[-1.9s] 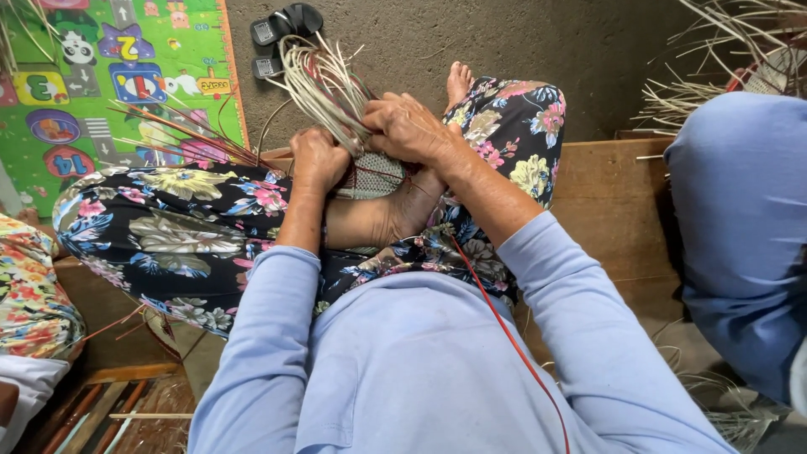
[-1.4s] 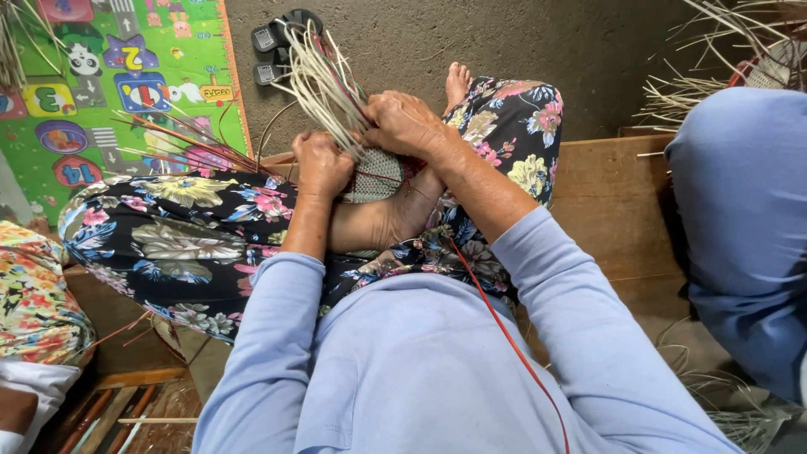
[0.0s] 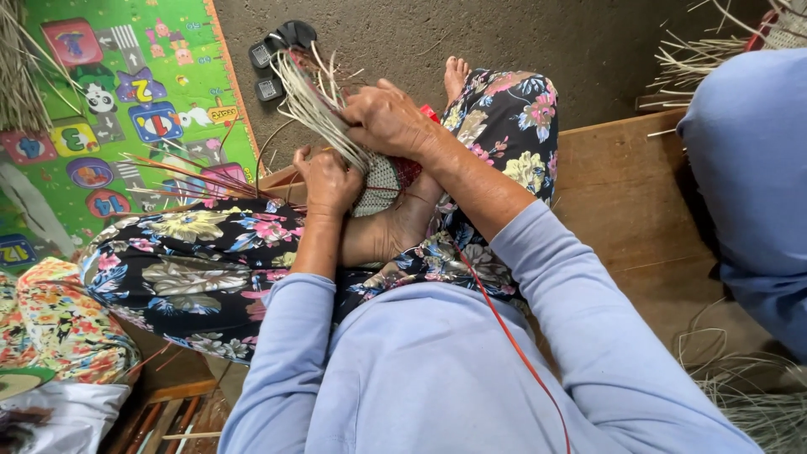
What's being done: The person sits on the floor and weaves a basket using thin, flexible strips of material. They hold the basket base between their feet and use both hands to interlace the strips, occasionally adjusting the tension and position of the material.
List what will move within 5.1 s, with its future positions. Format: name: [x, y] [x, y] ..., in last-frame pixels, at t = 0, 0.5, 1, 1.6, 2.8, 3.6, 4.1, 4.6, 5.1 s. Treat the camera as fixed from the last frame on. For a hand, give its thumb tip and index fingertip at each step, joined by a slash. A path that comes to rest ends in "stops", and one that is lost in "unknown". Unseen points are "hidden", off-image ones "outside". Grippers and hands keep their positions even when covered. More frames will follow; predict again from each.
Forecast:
left hand: [350, 164]/[347, 176] [360, 162]/[344, 181] [346, 166]/[343, 169] [363, 158]/[352, 174] [358, 152]/[362, 154] [361, 152]/[364, 147] [357, 158]/[366, 162] [349, 160]/[359, 157] [353, 154]/[346, 171]
right hand: [346, 128]/[357, 134] [367, 150]/[380, 138] [364, 150]/[360, 141] [375, 157]/[370, 147] [365, 153]/[378, 150] [365, 150]/[385, 147] [377, 160]/[392, 146] [368, 137]/[381, 140] [364, 146]/[372, 140]

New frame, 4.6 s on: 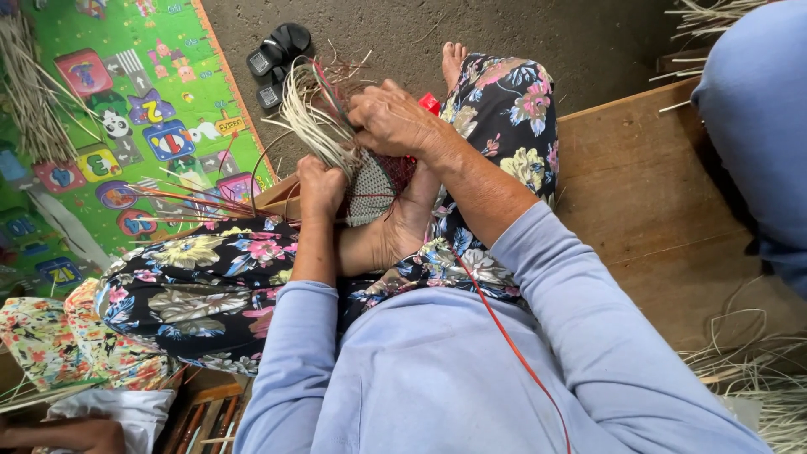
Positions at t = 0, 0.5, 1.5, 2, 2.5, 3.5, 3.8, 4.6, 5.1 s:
left hand: [340, 162]/[351, 158] [343, 156]/[337, 175] [345, 167]/[344, 170] [342, 156]/[349, 156] [347, 170]/[346, 176] [348, 153]/[345, 173] [346, 154]/[339, 172] [343, 157]/[350, 163] [355, 149]/[352, 168]

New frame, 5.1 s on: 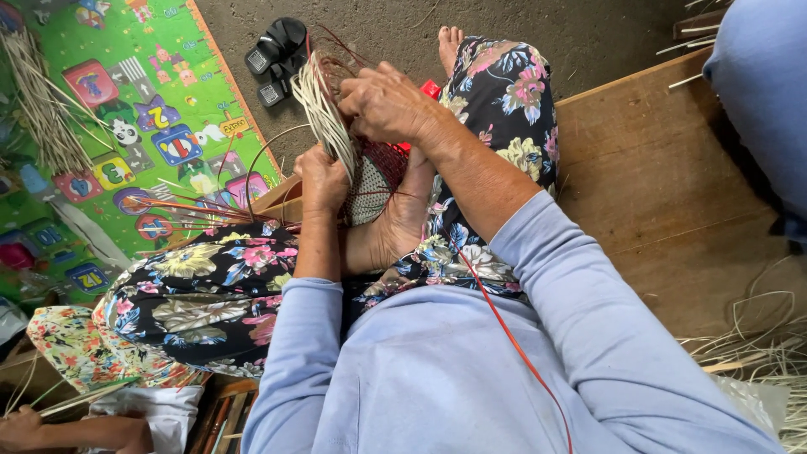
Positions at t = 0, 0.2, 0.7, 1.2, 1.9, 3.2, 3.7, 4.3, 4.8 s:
left hand: [348, 146]/[346, 166] [343, 157]/[342, 161] [346, 144]/[351, 146] [352, 146]/[351, 144] [350, 141]/[350, 146] [347, 145]/[351, 146] [349, 140]/[349, 138] [345, 137]/[348, 148] [335, 139]/[336, 150]
right hand: [357, 123]/[362, 128] [355, 123]/[361, 124] [352, 123]/[358, 122] [361, 125]/[372, 122] [353, 119]/[348, 122] [374, 135]/[356, 135] [365, 136]/[352, 131] [353, 120]/[360, 116] [348, 114]/[375, 107]

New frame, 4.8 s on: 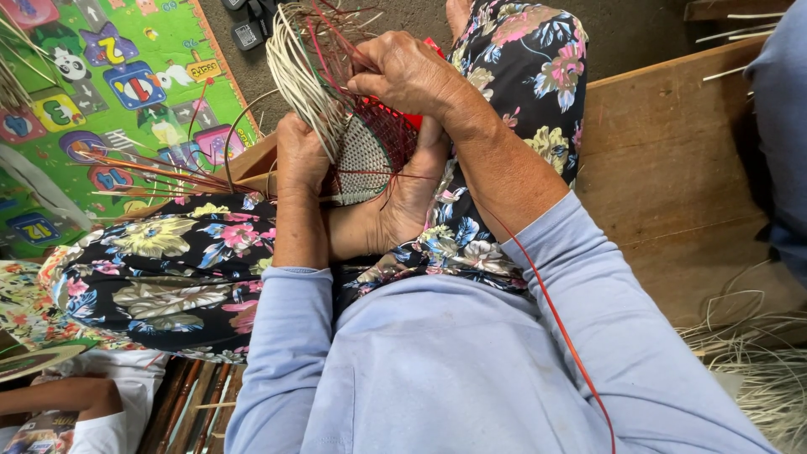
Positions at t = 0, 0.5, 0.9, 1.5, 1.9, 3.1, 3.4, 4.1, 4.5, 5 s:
partly woven basket with loose cream and red strips: [361, 144] [360, 145] [361, 147] [360, 146] [360, 148] [365, 157] [363, 154] [370, 159] stops
left hand: [335, 112]/[336, 125] [347, 117]/[351, 111] [348, 120]/[347, 110] [344, 110]/[348, 121] [346, 113]/[344, 126] [358, 114]/[350, 132] [348, 118]/[348, 107] [357, 112]/[341, 143] [352, 121]/[353, 133] [332, 120]/[331, 146]
right hand: [352, 84]/[384, 78] [349, 75]/[375, 81] [351, 107]/[340, 103] [348, 102]/[351, 98] [345, 113]/[350, 105] [370, 121]/[370, 108] [360, 105]/[384, 102] [398, 131]/[395, 117] [368, 104]/[379, 102] [360, 107]/[367, 99]

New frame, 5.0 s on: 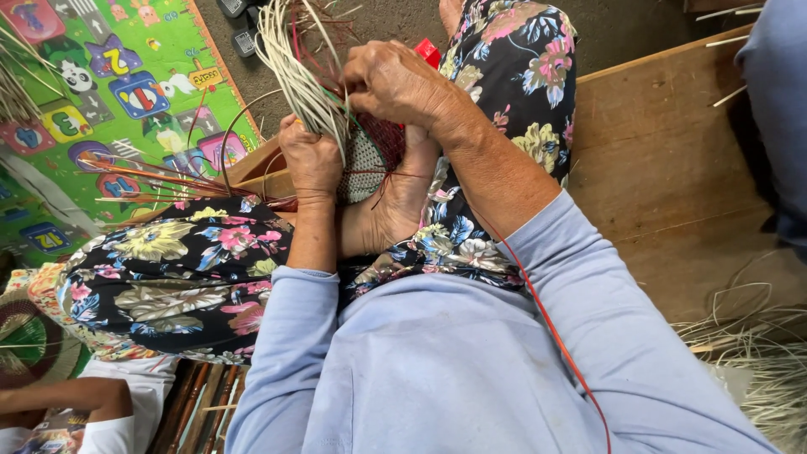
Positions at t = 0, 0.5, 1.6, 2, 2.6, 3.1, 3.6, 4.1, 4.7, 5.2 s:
left hand: [322, 118]/[322, 143] [340, 115]/[330, 136] [324, 124]/[323, 136] [335, 119]/[333, 132] [343, 113]/[342, 123] [347, 115]/[347, 120] [346, 118]/[327, 134] [348, 113]/[343, 126] [340, 115]/[335, 136] [345, 107]/[338, 116]
right hand: [349, 103]/[356, 95] [362, 103]/[358, 98] [357, 98]/[355, 96] [359, 94]/[362, 92] [371, 94]/[371, 97] [345, 87]/[338, 87] [360, 99]/[352, 94] [357, 97]/[353, 96] [345, 66]/[336, 83] [324, 148]/[342, 106]

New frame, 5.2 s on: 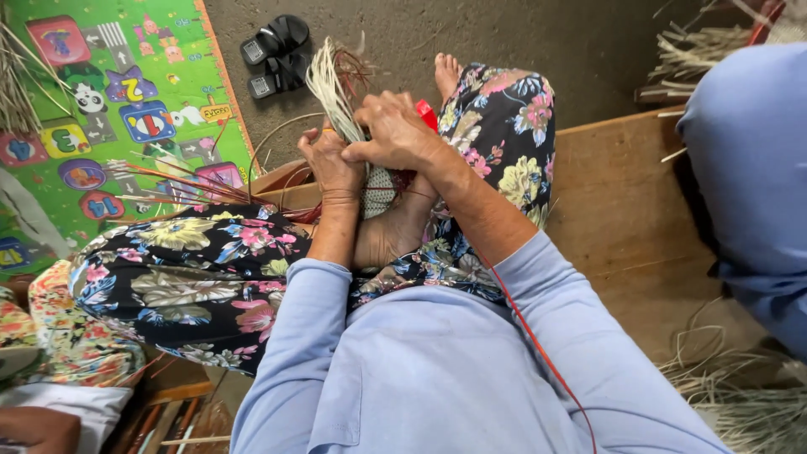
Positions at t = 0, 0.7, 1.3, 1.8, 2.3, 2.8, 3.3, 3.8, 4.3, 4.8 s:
partly woven basket with loose cream and red strips: [378, 184] [366, 183] [361, 185] [364, 197] [382, 199] [376, 192] [369, 187] [365, 188] [368, 187] [382, 172]
left hand: [359, 136]/[351, 143] [369, 129]/[357, 139] [210, 64]/[209, 67] [72, 43]/[70, 58] [69, 51]/[85, 62] [369, 126]/[363, 138] [345, 128]/[333, 130] [273, 111]/[294, 113] [348, 123]/[339, 130] [398, 167]/[402, 151]
right hand: [344, 161]/[361, 130] [287, 116]/[268, 77] [459, 207]/[448, 201] [536, 263]/[530, 282] [595, 269]/[642, 268] [409, 125]/[414, 134] [372, 131]/[366, 132] [361, 125]/[347, 122] [357, 129]/[342, 124] [362, 102]/[355, 85]

